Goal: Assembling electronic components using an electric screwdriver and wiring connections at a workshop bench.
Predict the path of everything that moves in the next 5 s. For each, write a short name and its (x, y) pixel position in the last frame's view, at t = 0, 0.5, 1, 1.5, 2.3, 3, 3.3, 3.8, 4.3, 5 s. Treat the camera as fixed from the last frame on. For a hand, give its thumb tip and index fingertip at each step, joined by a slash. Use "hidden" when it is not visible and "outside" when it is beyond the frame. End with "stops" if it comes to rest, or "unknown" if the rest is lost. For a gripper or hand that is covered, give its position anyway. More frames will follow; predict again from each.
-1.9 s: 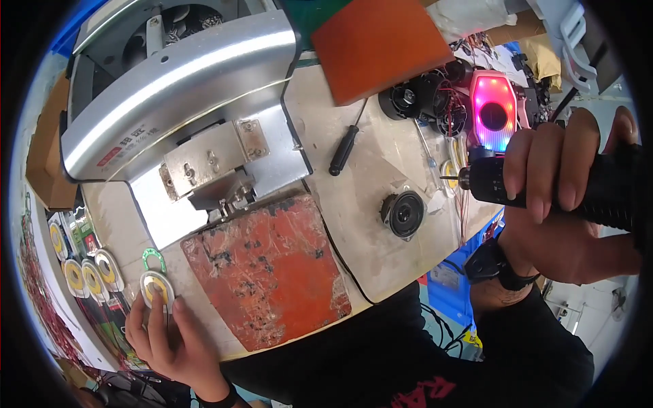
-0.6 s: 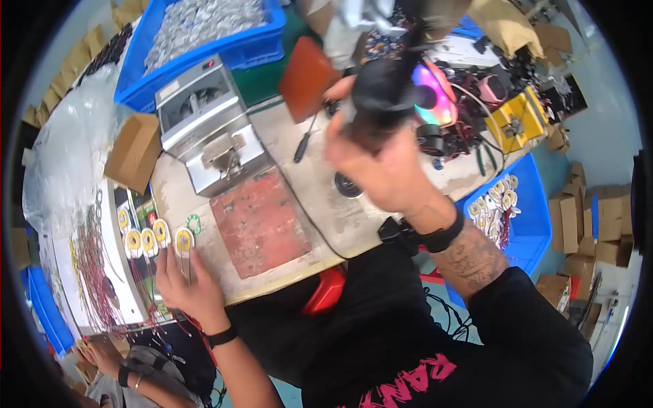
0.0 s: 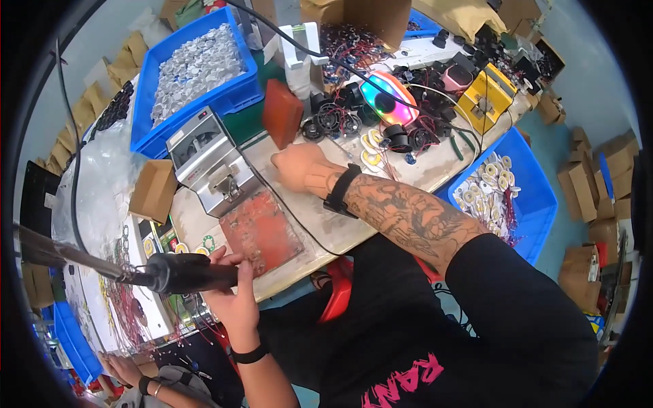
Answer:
black electric screwdriver: (192, 274) (189, 293) (186, 287) (225, 255) (167, 253) (130, 261) stops
small black-handled manual screwdriver: (277, 200) (266, 232) (266, 231) (324, 196) (269, 251) (254, 226) (250, 223) stops
worn red square plate: (260, 232) (260, 232) (260, 232) (292, 221) (307, 196) stops
left hand: (244, 264)/(221, 250) (251, 272)/(231, 265) (235, 265)/(227, 270) (283, 243)/(274, 247) (225, 242)/(243, 253) (228, 203)/(240, 209) (235, 201)/(243, 197) stops
right hand: (283, 171)/(284, 168) (273, 244)/(274, 230) (272, 241)/(273, 232) (322, 207)/(323, 197) (275, 261)/(275, 247) (262, 236)/(262, 230) (261, 230)/(259, 228) (261, 232)/(259, 232) (252, 239)/(270, 257) (252, 225)/(264, 253)

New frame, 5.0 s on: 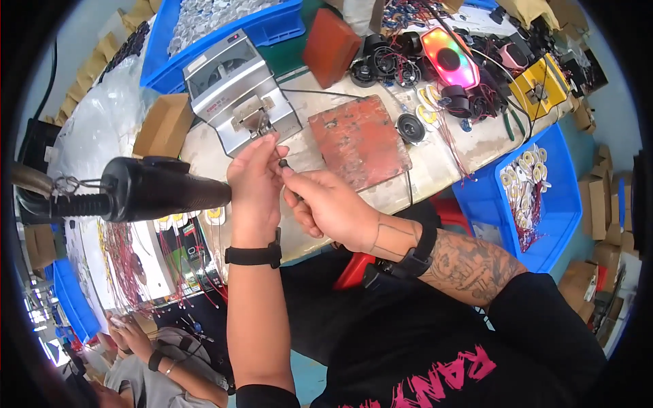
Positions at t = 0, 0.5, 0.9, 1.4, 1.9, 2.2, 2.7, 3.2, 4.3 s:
small black-handled manual screwdriver: (284, 164) (294, 162) (298, 166) (276, 84) (278, 87) (278, 86) (274, 37) (231, 46) (196, 66)
left hand: (267, 137)/(274, 135) (258, 139)/(261, 142) (246, 133)/(249, 136) (245, 125)/(247, 137) (247, 126)/(249, 137) (247, 125)/(249, 136) (236, 126)/(238, 137) (249, 126)/(248, 138) (248, 127)/(247, 139)
right hand: (287, 170)/(298, 207) (295, 174)/(302, 202) (298, 175)/(301, 204) (264, 92)/(277, 92) (269, 94)/(278, 93) (267, 93)/(279, 91) (262, 57)/(282, 48) (216, 63)/(241, 53) (217, 68)/(230, 59)

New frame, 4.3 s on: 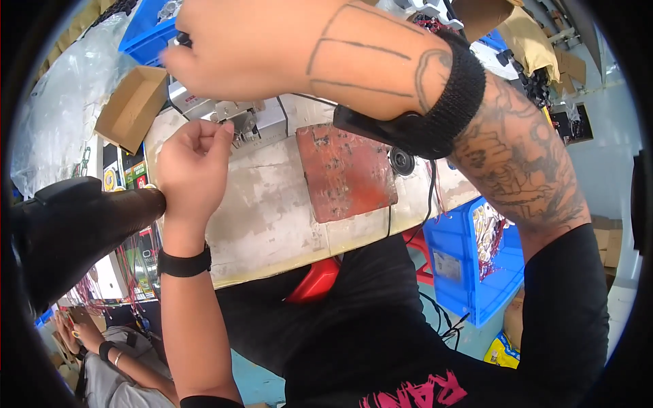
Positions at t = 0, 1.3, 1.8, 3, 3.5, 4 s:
small black-handled manual screwdriver: (186, 43) (232, 86) (206, 53) (224, 95) (203, 94) (179, 103)
left hand: (228, 127)/(224, 140) (227, 127)/(221, 141) (227, 126)/(222, 140) (227, 125)/(223, 137) (212, 117)/(206, 131) (190, 143)/(184, 156)
right hand: (211, 51)/(228, 43) (220, 65)/(233, 57) (215, 62)/(216, 54) (200, 66)/(190, 62) (230, 18)/(221, 19) (186, 53)/(182, 54)

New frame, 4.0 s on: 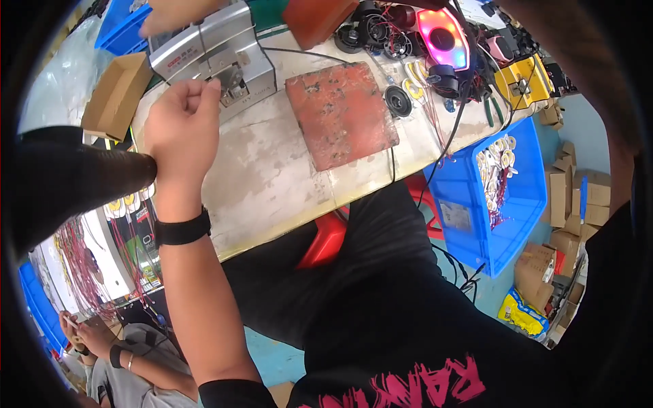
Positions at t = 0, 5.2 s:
left hand: (215, 83)/(208, 97) (262, 59)/(253, 72)

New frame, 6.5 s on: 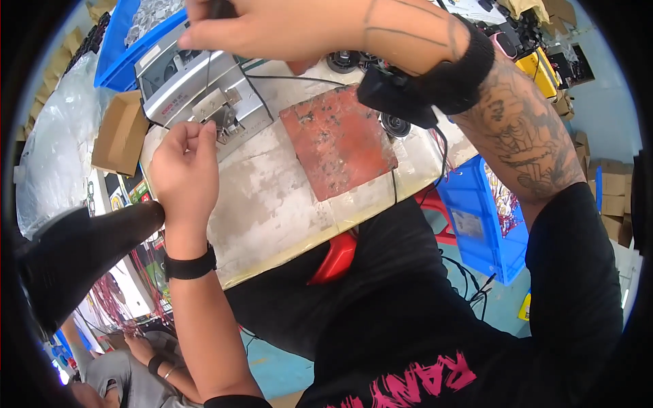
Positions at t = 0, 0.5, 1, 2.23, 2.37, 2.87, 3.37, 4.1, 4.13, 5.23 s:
small black-handled manual screwdriver: (213, 36) (192, 39) hidden (194, 86) (188, 93) (195, 92) (179, 99) (188, 94) (189, 97) (182, 92)
right hand: (194, 32)/(217, 28) (189, 46)/(210, 37) unknown

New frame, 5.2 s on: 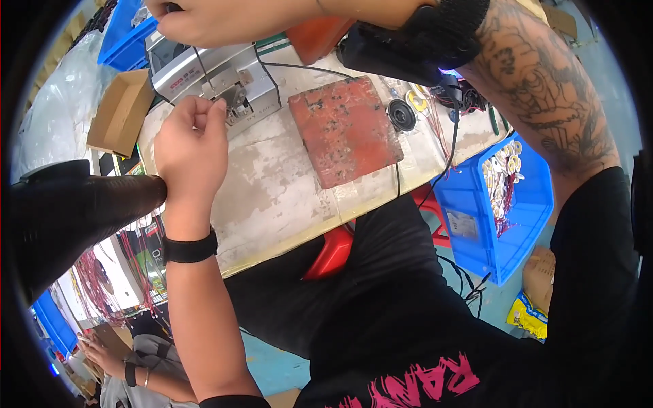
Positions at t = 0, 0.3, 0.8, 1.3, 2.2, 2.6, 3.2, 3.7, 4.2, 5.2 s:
small black-handled manual screwdriver: (200, 59) (208, 50) (200, 60) (197, 71) (199, 85) (247, 130) (283, 165) (284, 155) (280, 155) (279, 153)
left hand: (221, 103)/(214, 117) (224, 98)/(217, 112) (222, 101)/(215, 113) (222, 100)/(214, 115) (215, 105)/(208, 121) (191, 113)/(203, 123) (262, 129)/(279, 127) (260, 116)/(278, 111) (252, 114)/(272, 111) (249, 112)/(266, 108)
right hand: (185, 20)/(208, 18) (188, 15)/(211, 12) (182, 29)/(209, 15) (214, 31)/(218, 24) (232, 14)/(202, 28) (264, 73)/(205, 64) (297, 169)/(298, 200) (301, 158)/(293, 190) (300, 151)/(286, 184) (292, 146)/(281, 196)

